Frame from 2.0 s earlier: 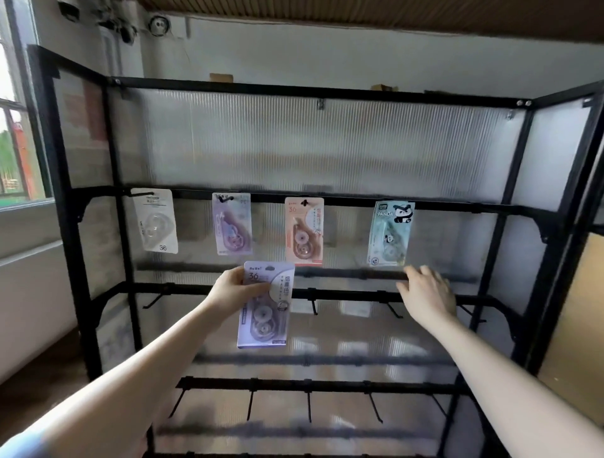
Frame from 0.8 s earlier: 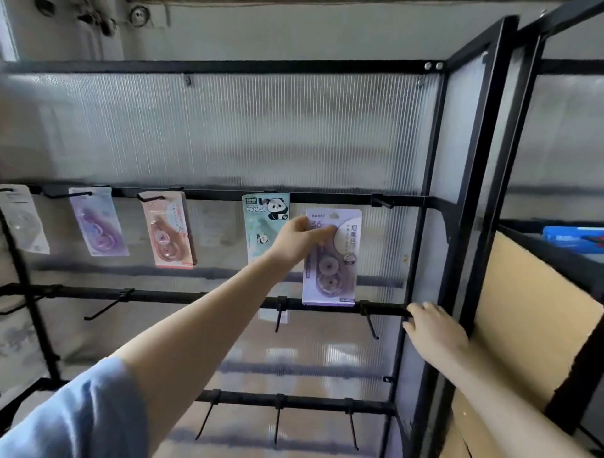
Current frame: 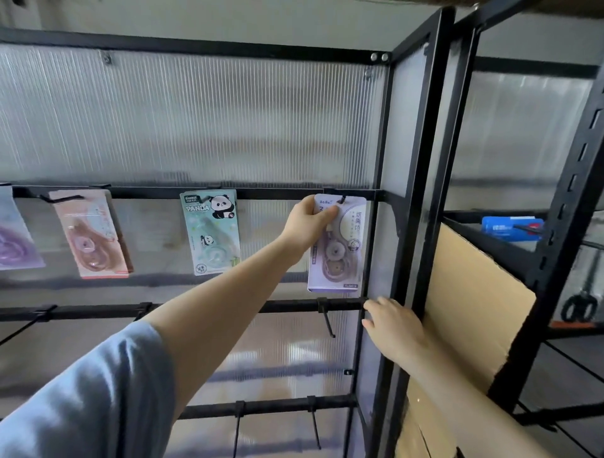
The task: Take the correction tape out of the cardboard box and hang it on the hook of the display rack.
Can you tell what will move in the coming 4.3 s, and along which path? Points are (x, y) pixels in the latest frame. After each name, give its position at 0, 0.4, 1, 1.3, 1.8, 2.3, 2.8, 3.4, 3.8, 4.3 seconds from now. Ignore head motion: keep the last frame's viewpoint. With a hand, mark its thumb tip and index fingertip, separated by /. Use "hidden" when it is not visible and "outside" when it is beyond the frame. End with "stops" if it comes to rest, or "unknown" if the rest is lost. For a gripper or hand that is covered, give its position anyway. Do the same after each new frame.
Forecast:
left hand: (334, 206)/(325, 214) (331, 202)/(319, 210) (279, 241)/(270, 229) (212, 307)/(204, 291) (70, 388)/(56, 354) outside outside outside outside outside
right hand: (360, 310)/(362, 302) (361, 311)/(360, 301) (353, 310)/(354, 300) (304, 320)/(308, 300) (186, 356)/(195, 326) (115, 433)/(136, 391) outside outside outside outside

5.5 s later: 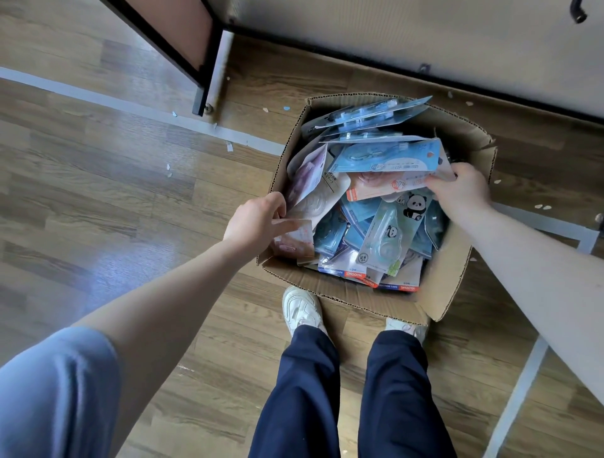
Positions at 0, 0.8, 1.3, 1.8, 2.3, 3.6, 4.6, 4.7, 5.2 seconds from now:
pink correction tape pack: (293, 240) (302, 231) (299, 202) (293, 115) hidden hidden hidden hidden hidden
pink correction tape pack: (399, 181) (419, 172) (474, 141) (561, 93) hidden hidden hidden hidden hidden
left hand: (298, 223)/(278, 215) (303, 223)/(293, 218) (305, 188)/(296, 180) (302, 94)/(281, 98) unknown
right hand: (426, 174)/(433, 173) (448, 161)/(453, 153) (499, 130)/(509, 108) outside unknown

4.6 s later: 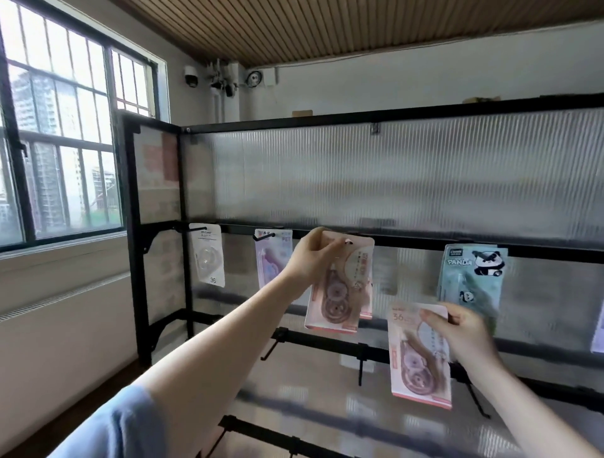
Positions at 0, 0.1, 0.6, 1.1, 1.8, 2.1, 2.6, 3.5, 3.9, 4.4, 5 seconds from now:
pink correction tape pack: (337, 281) (343, 284) (346, 282) (351, 280) (349, 277) (345, 277) (345, 277) hidden hidden hidden hidden
pink correction tape pack: (420, 354) (424, 355) (419, 351) (419, 355) (415, 355) (413, 352) (379, 312) (350, 286) (354, 287) (348, 281) (346, 280)
left hand: (344, 236)/(339, 241) (344, 238)/(339, 243) (336, 239)/(335, 243) (336, 245)/(327, 230) (336, 248)/(333, 235) (323, 256)/(315, 239) (277, 297)/(269, 277) (239, 328)/(232, 327) (251, 331)/(246, 331) (278, 332)/(271, 328) (285, 343)/(280, 327)
right hand: (418, 314)/(419, 310) (422, 314)/(422, 313) (411, 305)/(423, 318) (418, 315)/(424, 321) (413, 317)/(414, 318) (410, 310)/(411, 312) (379, 268)/(377, 266) (352, 245)/(344, 241) (351, 241)/(343, 238) (356, 242)/(349, 237) (386, 305)/(394, 284)

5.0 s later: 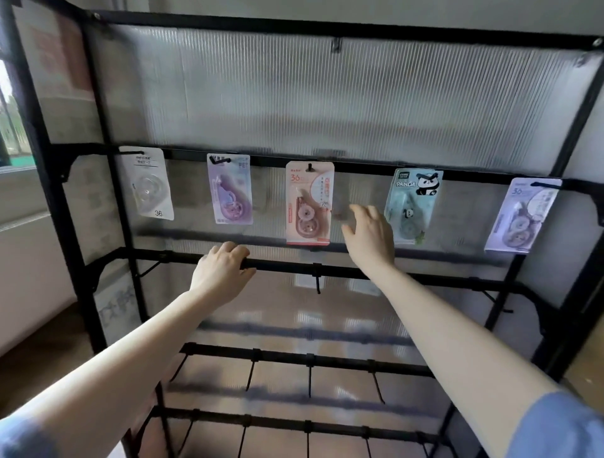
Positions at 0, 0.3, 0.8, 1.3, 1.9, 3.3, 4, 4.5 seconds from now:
left hand: (253, 264)/(245, 251) (256, 298)/(248, 275) (263, 351)/(254, 328) (269, 439)/(258, 413) outside outside outside outside
right hand: (347, 223)/(353, 204) (354, 280)/(361, 264) (359, 342)/(364, 322) (354, 430)/(357, 407) outside outside outside outside

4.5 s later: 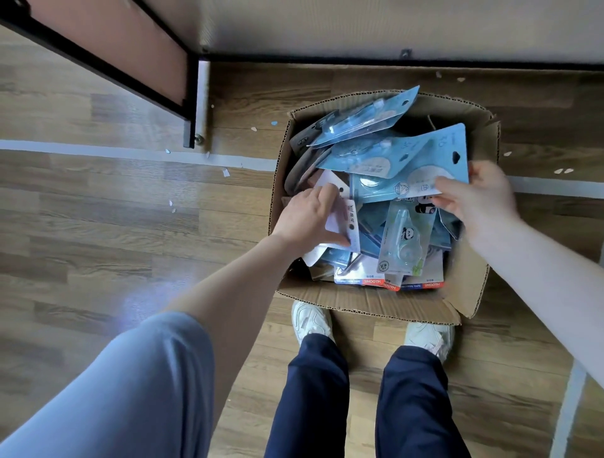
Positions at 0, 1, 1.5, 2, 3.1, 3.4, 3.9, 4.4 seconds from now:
purple PET correction tape pack: (332, 215) (338, 211) (396, 119) hidden hidden hidden hidden hidden
blue correction tape pack: (412, 168) (536, 158) hidden hidden hidden hidden hidden hidden
left hand: (348, 244)/(327, 203) (339, 156)/(320, 179) (358, 16)/(334, 79) unknown
right hand: (433, 180)/(449, 170) (577, 123)/(577, 123) unknown

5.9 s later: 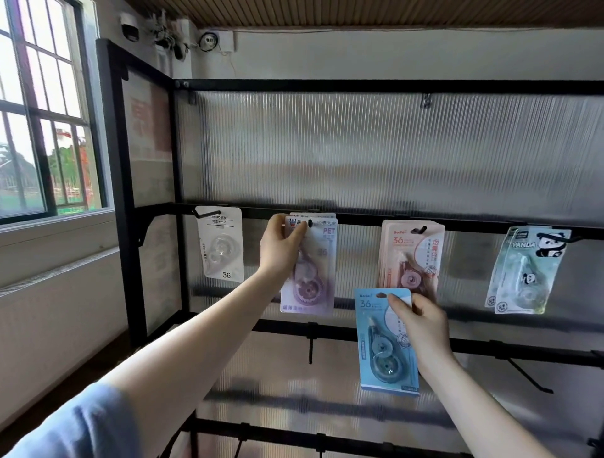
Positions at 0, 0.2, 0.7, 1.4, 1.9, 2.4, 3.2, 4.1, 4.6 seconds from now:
purple PET correction tape pack: (309, 265) (309, 258) (313, 254) stops
blue correction tape pack: (387, 341) (387, 340) (389, 347) (309, 357) (227, 382) (210, 394) (227, 365) (225, 357) (225, 357)
left hand: (302, 222)/(294, 229) (302, 221)/(295, 224) (298, 229)/(284, 222) (183, 345)/(175, 333) (113, 402)/(107, 391) (104, 404)/(97, 398) (112, 397)/(108, 391) (149, 402)/(147, 397) (227, 451)/(223, 438)
right hand: (389, 297)/(387, 301) (389, 298)/(387, 304) (390, 302)/(388, 308) (310, 309)/(316, 320) (230, 334)/(237, 348) (214, 348)/(211, 351) (230, 330)/(231, 332) (279, 377)/(287, 367) (368, 457)/(374, 443)

